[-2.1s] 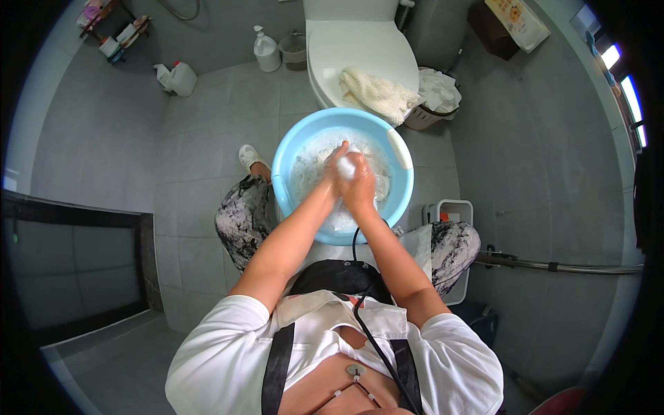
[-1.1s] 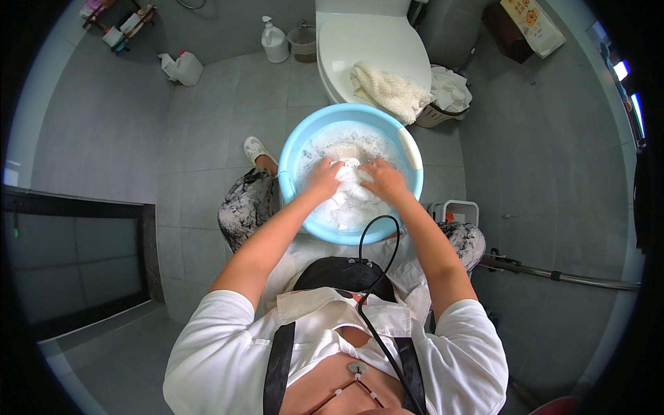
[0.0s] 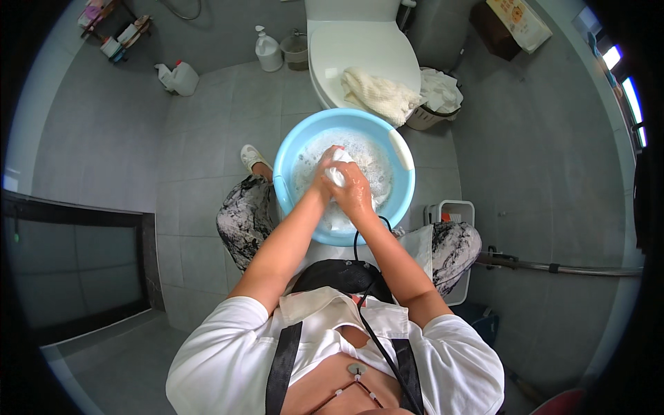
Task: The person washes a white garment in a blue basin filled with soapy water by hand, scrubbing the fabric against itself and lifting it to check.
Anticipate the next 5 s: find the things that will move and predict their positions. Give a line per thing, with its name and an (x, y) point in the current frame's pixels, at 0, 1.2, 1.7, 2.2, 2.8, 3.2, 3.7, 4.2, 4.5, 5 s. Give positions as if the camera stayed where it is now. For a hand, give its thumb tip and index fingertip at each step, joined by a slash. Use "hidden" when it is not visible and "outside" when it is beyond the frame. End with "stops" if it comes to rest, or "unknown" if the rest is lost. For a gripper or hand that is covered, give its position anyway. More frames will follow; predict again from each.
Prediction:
white garment: (336, 172) (346, 189) (351, 192) (354, 168) (354, 169) (351, 179) (348, 181) (346, 185) (347, 169) (347, 170)
left hand: (332, 148)/(345, 150) (332, 189)/(333, 188) (333, 181)/(329, 177) (337, 169)/(329, 153) (344, 148)/(356, 151) (346, 162)/(355, 164) (334, 187)/(338, 169) (331, 177)/(331, 172) (328, 143)/(341, 144) (342, 152)/(352, 154)
right hand: (331, 175)/(340, 164) (361, 192)/(364, 182) (369, 186)/(370, 179) (387, 151)/(385, 142) (357, 150)/(363, 150) (361, 148)/(366, 152) (355, 188)/(360, 170) (369, 178)/(369, 170) (356, 159)/(361, 151) (345, 157)/(353, 154)

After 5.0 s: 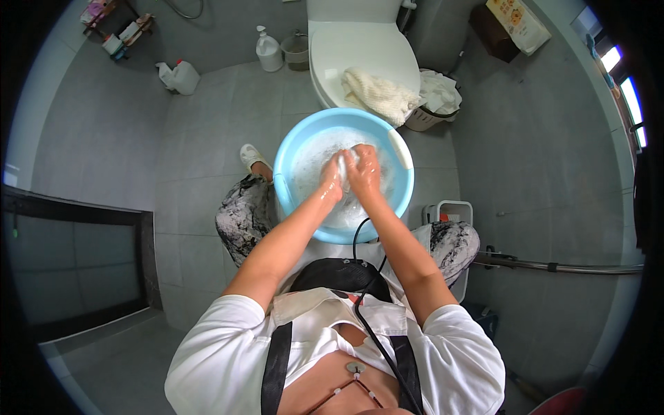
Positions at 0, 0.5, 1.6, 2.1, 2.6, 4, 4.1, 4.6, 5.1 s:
white garment: (345, 169) (344, 180) (344, 165) (346, 177) (350, 192) (347, 175) (350, 178) (350, 188) (347, 173)
left hand: (340, 151)/(351, 153) (329, 162)/(329, 163) (326, 136)/(342, 143) (332, 142)/(337, 146) (327, 187)/(330, 179) (327, 156)/(319, 139) (335, 168)/(328, 143) (336, 189)/(335, 182) (313, 146)/(321, 146)
right hand: (344, 156)/(352, 152) (364, 159)/(371, 157) (340, 173)/(349, 155) (352, 147)/(361, 143) (372, 182)/(375, 166) (372, 151)/(374, 132) (367, 167)/(367, 144) (364, 185)/(363, 175) (379, 142)/(373, 144)

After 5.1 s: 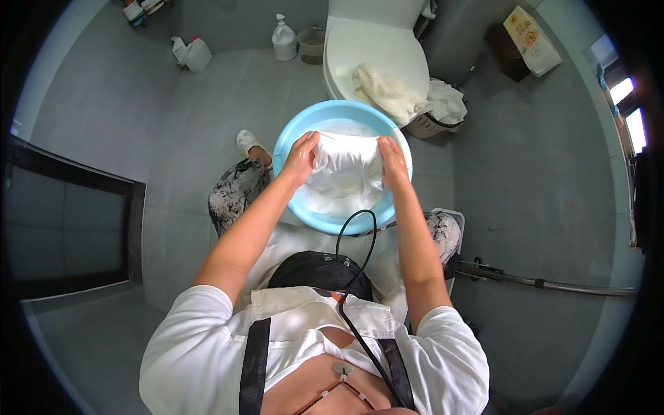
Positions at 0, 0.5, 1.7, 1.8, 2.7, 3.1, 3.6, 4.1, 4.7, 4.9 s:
white garment: (345, 166) (354, 168) (345, 182) (344, 184) (346, 157) (334, 161) (341, 179) (340, 188) (339, 163) (351, 163)
left hand: (315, 135)/(323, 136) (346, 133)/(360, 144) (331, 181)/(335, 168) (331, 179)/(335, 170) (339, 141)/(348, 141) (329, 142)/(343, 151) (333, 160)/(328, 150) (331, 178)/(327, 178) (329, 134)/(345, 144) (346, 136)/(357, 144)
right hand: (381, 140)/(374, 142) (360, 135)/(368, 132) (359, 184)/(358, 172) (359, 183)/(357, 174) (341, 150)/(344, 147) (324, 151)/(334, 151) (357, 161)/(362, 149) (358, 180)/(357, 170) (333, 157)/(340, 155) (356, 143)/(363, 144)

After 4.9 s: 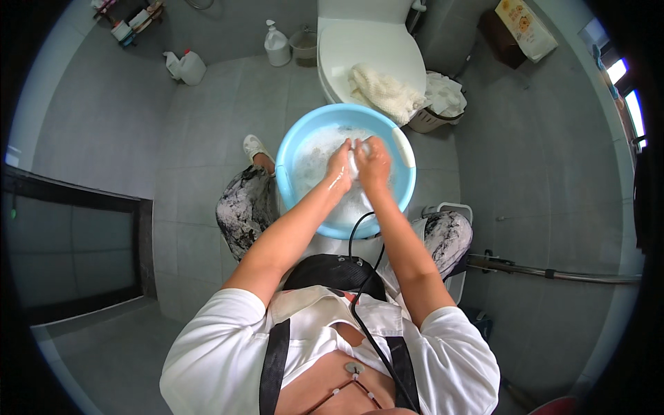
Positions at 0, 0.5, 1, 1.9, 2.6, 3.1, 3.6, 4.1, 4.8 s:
white garment: (354, 166) (347, 175) (359, 160) (360, 146) (359, 142) (360, 91) (371, 130) (380, 161) (358, 162)
left hand: (347, 139)/(358, 146) (322, 138)/(328, 147) (337, 147)/(347, 141) (332, 109)/(325, 103) (332, 114)/(335, 103) (346, 137)/(351, 112) (338, 110)/(346, 116) (336, 184)/(347, 171) (320, 118)/(326, 118)
right hand: (357, 146)/(365, 146) (375, 142)/(379, 144) (407, 131)/(406, 109) (431, 109)/(420, 87) (391, 76)/(377, 70) outside (440, 64)/(430, 66) (443, 108)/(432, 108) (427, 143)/(418, 130)

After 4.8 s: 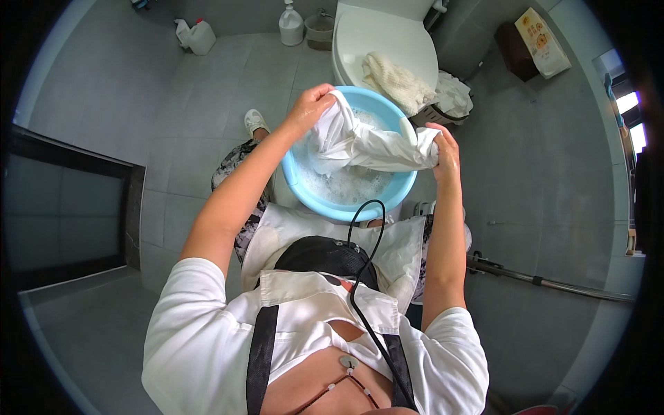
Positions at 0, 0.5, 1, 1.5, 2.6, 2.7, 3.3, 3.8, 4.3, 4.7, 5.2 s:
white garment: (365, 145) (351, 128) (381, 128) (397, 132) (393, 133) (393, 134) (353, 141) (349, 134) (340, 138) (368, 125) (373, 122)
left hand: (334, 97)/(339, 98) (335, 78)/(341, 78) (324, 104)/(321, 86) (363, 122)/(372, 120) (304, 115)/(317, 106) (307, 110)/(323, 97) (326, 93)/(351, 73) (303, 105)/(323, 80) (317, 101)/(348, 76) (295, 110)/(302, 106) (315, 65)/(326, 56)
right hand: (435, 137)/(428, 123) (389, 136)/(394, 128) (452, 93)/(432, 83) (447, 83)/(430, 77) (533, 123)/(527, 115) (538, 138)/(531, 133) (382, 131)/(389, 115) (393, 121)/(393, 117) (370, 155)/(361, 145) (445, 104)/(441, 100) (485, 94)/(480, 94)

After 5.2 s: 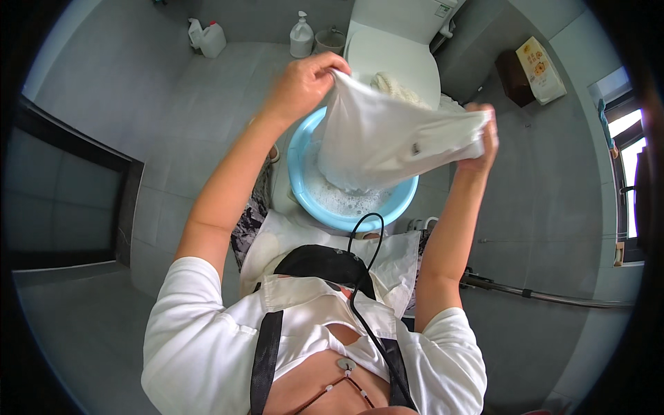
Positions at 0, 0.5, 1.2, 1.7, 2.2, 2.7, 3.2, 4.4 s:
white garment: (384, 137) (349, 167) (372, 176) (371, 157) (370, 159) (374, 173) (376, 170) (364, 161)
left hand: (334, 79)/(345, 72) (385, 162)/(397, 153) (337, 158)/(334, 155) (330, 116)/(329, 113) (312, 117)/(314, 115) (327, 180)/(325, 170) (322, 139)/(322, 142) (338, 137)/(339, 124)
right hand: (486, 118)/(481, 118) (404, 149)/(382, 153) (429, 168)/(415, 161) (441, 149)/(434, 154) (446, 150)/(438, 148) (439, 170)/(433, 168) (444, 162)/(444, 156) (399, 139)/(402, 128)

